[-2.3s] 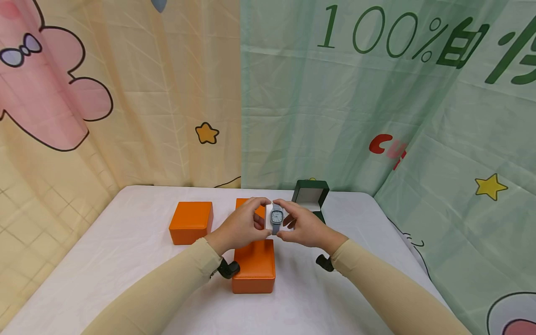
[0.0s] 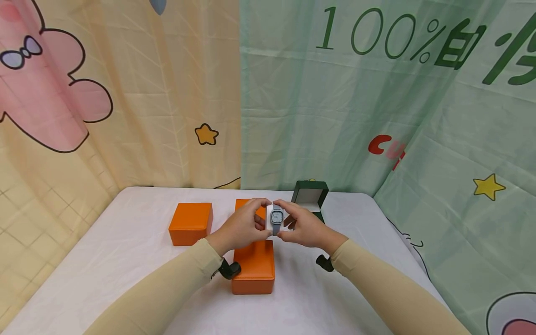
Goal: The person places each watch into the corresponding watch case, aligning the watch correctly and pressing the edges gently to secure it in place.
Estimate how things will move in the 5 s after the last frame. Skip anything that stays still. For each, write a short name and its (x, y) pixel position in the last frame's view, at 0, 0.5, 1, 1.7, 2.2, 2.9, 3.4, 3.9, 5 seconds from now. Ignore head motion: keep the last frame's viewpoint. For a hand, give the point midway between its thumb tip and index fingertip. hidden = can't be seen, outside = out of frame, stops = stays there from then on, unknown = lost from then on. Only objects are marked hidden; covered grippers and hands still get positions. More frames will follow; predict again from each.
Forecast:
gray-blue wristwatch: (277, 218) (277, 217) (278, 216) (281, 217) (283, 214) (302, 209) (312, 208) (315, 215) (315, 219)
white watch cushion: (276, 220) (276, 219) (277, 218) (279, 219) (281, 216) (300, 212) (310, 211) (312, 217) (312, 222)
left hand: (270, 220) (270, 218) (271, 218) (274, 219) (277, 215) (294, 211) (304, 211) (308, 219) (307, 224)
right hand: (273, 218) (275, 217) (275, 217) (277, 218) (283, 215) (302, 211) (313, 211) (315, 216) (315, 221)

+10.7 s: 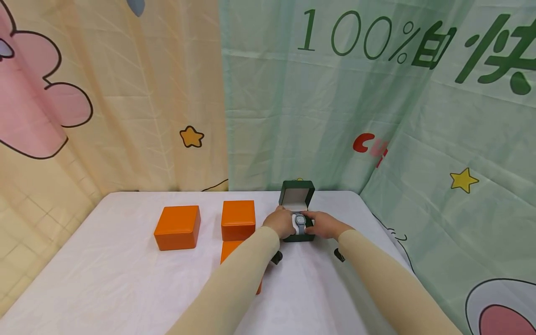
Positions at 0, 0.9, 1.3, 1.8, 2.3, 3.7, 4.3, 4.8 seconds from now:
left hand: (292, 227) (292, 226) (291, 227) (290, 228) (289, 229) (290, 229) (285, 215) (285, 181)
right hand: (301, 223) (301, 224) (300, 223) (300, 223) (301, 223) (300, 223) (309, 212) (310, 178)

